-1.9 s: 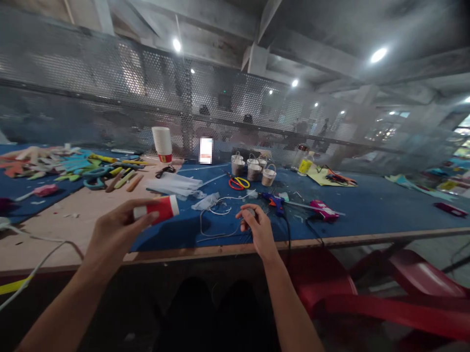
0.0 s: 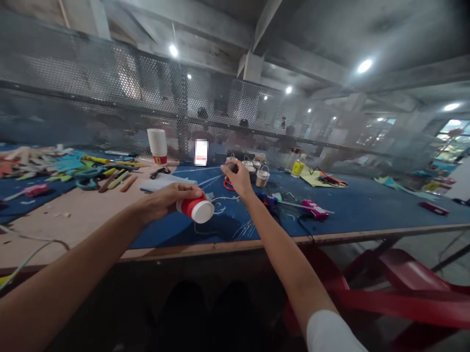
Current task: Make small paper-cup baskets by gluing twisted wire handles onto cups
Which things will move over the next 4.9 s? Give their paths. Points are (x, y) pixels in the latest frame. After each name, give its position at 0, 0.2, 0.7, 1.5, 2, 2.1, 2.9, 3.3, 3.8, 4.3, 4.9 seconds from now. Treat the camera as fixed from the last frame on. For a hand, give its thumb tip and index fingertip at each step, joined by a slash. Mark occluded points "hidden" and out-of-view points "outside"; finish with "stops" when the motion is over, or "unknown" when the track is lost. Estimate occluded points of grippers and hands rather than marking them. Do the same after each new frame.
red and white paper cup: (196, 207) (198, 196) (203, 185) (199, 190) (197, 188) (197, 188) (200, 190) (201, 191) (200, 180) stops
grey yarn ball: (232, 168) (230, 171) (213, 208) stops
left hand: (203, 194)/(206, 197) (203, 183)/(205, 187) (205, 175)/(207, 174) (203, 176)/(204, 179) (200, 174)/(203, 178) (200, 174)/(203, 178) (202, 176)/(203, 178) (204, 177)/(204, 179) (199, 173)/(200, 168) (202, 178)/(202, 170) (205, 179)/(205, 171)
right hand: (223, 166)/(226, 164) (222, 170)/(226, 169) (216, 175)/(210, 174) (211, 176)/(211, 178) (214, 180)/(207, 179) (209, 180)/(205, 180) (210, 177)/(210, 177) (207, 179)/(205, 176) (221, 167)/(221, 170) (212, 174)/(210, 173) (208, 177)/(209, 177)

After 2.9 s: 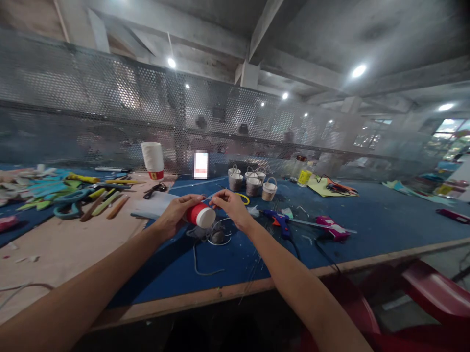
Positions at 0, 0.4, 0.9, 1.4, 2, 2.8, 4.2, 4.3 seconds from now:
red and white paper cup: (201, 215) (202, 216) (200, 202) (198, 201) (197, 200) (196, 199) (201, 200) (199, 201)
left hand: (203, 198)/(204, 199) (205, 199)/(205, 201) (199, 194)/(200, 187) (204, 200)/(203, 190) (206, 202)/(206, 191) (204, 199)/(202, 193) (211, 206)/(207, 192) (210, 205)/(207, 192)
right hand: (212, 199)/(212, 198) (209, 203)/(207, 198) (225, 186)/(225, 188) (215, 194)/(212, 193) (210, 199)/(211, 198) (205, 204)/(208, 203) (209, 200)/(209, 199) (210, 199)/(210, 198)

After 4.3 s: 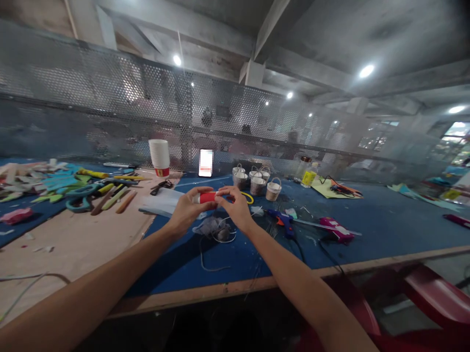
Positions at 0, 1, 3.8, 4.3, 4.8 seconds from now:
blue hot glue gun: (282, 219) (282, 219) (283, 220) (290, 208) (255, 199)
right hand: (218, 198)/(218, 197) (217, 198)/(218, 197) (286, 223)/(294, 230) (294, 213)/(293, 221) (261, 209)/(261, 211)

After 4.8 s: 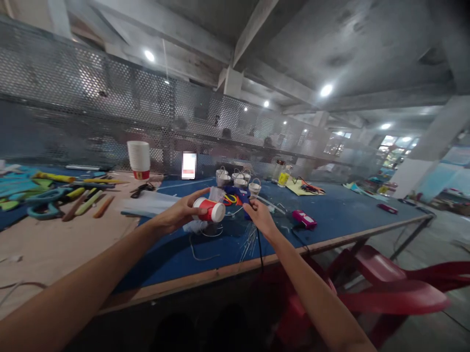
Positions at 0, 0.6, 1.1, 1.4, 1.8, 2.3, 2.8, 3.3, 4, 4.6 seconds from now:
red and white paper cup: (202, 203) (207, 210) (208, 210) (208, 211) (207, 207) (203, 203) (202, 203) (200, 199) (198, 196) (190, 191)
blue hot glue gun: (239, 195) (246, 189) (244, 180) (231, 184) (255, 174) (278, 180) (279, 181) (263, 182) (231, 184) (227, 191)
right hand: (244, 204)/(244, 206) (247, 199)/(249, 198) (237, 191)/(240, 191) (219, 198)/(224, 198) (246, 186)/(252, 183) (270, 188)/(276, 185) (272, 189)/(274, 187) unknown

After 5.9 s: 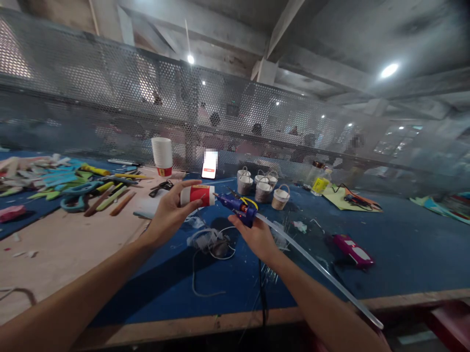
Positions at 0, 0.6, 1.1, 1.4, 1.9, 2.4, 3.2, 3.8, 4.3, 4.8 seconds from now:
blue hot glue gun: (239, 207) (240, 207) (241, 206) (242, 205) (240, 207) (238, 208) (235, 212) (263, 200) (268, 217) (262, 216)
right hand: (231, 217)/(231, 214) (231, 216)/(231, 215) (233, 215)/(233, 210) (233, 215)/(233, 209) (233, 217)/(232, 213) (231, 217)/(232, 215) (228, 222)/(230, 215) (256, 209)/(256, 211) (264, 220)/(264, 225) (259, 215)/(269, 222)

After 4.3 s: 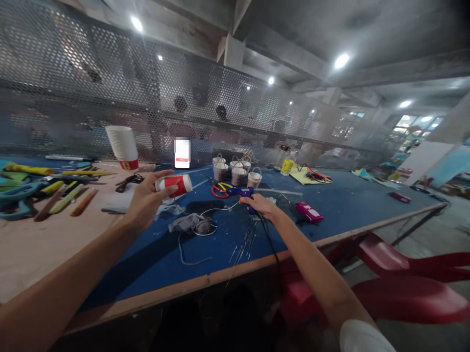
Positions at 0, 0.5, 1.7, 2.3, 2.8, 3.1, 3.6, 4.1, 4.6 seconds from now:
red and white paper cup: (175, 186) (180, 187) (180, 187) (184, 191) (185, 193) (185, 195) stops
left hand: (181, 186)/(174, 171) (183, 187)/(179, 174) (186, 189)/(182, 175) (192, 194)/(188, 175) (193, 195)/(190, 179) (191, 192)/(189, 181) (192, 193)/(190, 188) stops
right hand: (240, 199)/(241, 203) (236, 196)/(245, 201) (196, 195)/(194, 200) (209, 189)/(205, 188) (212, 188)/(202, 184) (213, 188)/(202, 181) (213, 189)/(202, 188) (216, 182)/(210, 176) (206, 195)/(200, 193)

